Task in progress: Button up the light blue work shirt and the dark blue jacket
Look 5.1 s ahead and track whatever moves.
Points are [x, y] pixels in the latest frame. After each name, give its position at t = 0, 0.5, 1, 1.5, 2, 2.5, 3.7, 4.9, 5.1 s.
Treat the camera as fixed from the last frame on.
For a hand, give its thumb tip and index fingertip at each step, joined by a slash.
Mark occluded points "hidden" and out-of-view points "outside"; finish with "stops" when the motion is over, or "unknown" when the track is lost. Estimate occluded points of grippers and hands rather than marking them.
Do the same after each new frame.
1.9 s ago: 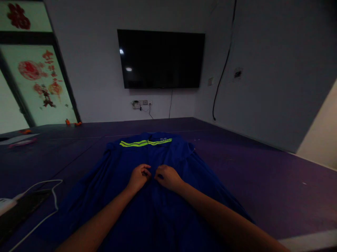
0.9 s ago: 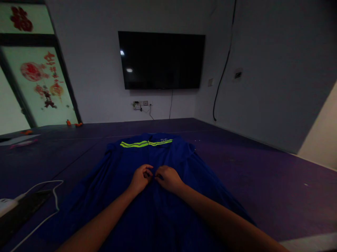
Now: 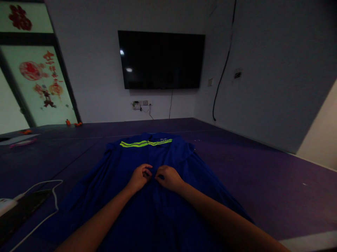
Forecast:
left hand: [150, 179]/[153, 168] [151, 179]/[152, 169] [151, 178]/[152, 169] [151, 179]/[152, 170] [151, 178]/[152, 170] [151, 178]/[153, 171] [152, 177]/[153, 173] [157, 216]/[152, 211] [156, 215]/[154, 211]
right hand: [157, 179]/[156, 180] [157, 178]/[154, 180] [157, 179]/[155, 181] [156, 180]/[154, 181] [157, 179]/[155, 181] [156, 177]/[155, 176] [157, 175]/[154, 175] [152, 214]/[168, 213] [156, 210]/[166, 211]

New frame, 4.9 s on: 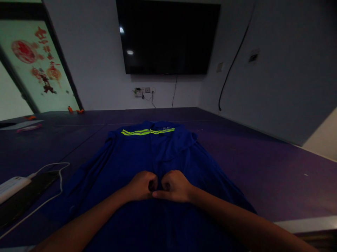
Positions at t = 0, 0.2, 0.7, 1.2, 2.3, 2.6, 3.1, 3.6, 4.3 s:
left hand: [159, 197]/[154, 193] [158, 196]/[156, 193] [160, 186]/[155, 184] [156, 191]/[156, 187] [154, 186]/[155, 188] [161, 184]/[150, 195] [156, 186]/[150, 193] stops
right hand: [155, 195]/[169, 195] [158, 192]/[167, 193] [163, 184]/[162, 183] [162, 182]/[161, 185] [159, 192]/[160, 189] [160, 192]/[161, 189] [160, 193]/[161, 191] stops

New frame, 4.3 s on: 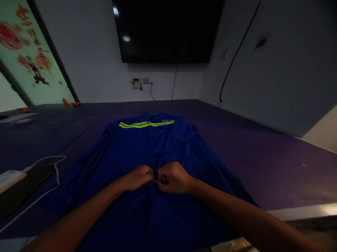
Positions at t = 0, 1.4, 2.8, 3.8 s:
left hand: [154, 179]/[150, 184] [152, 181]/[150, 185] [152, 183]/[150, 185] [136, 241]/[145, 247]
right hand: [160, 184]/[161, 183] [158, 183]/[161, 182] [159, 178]/[161, 183] [164, 244]/[158, 224]

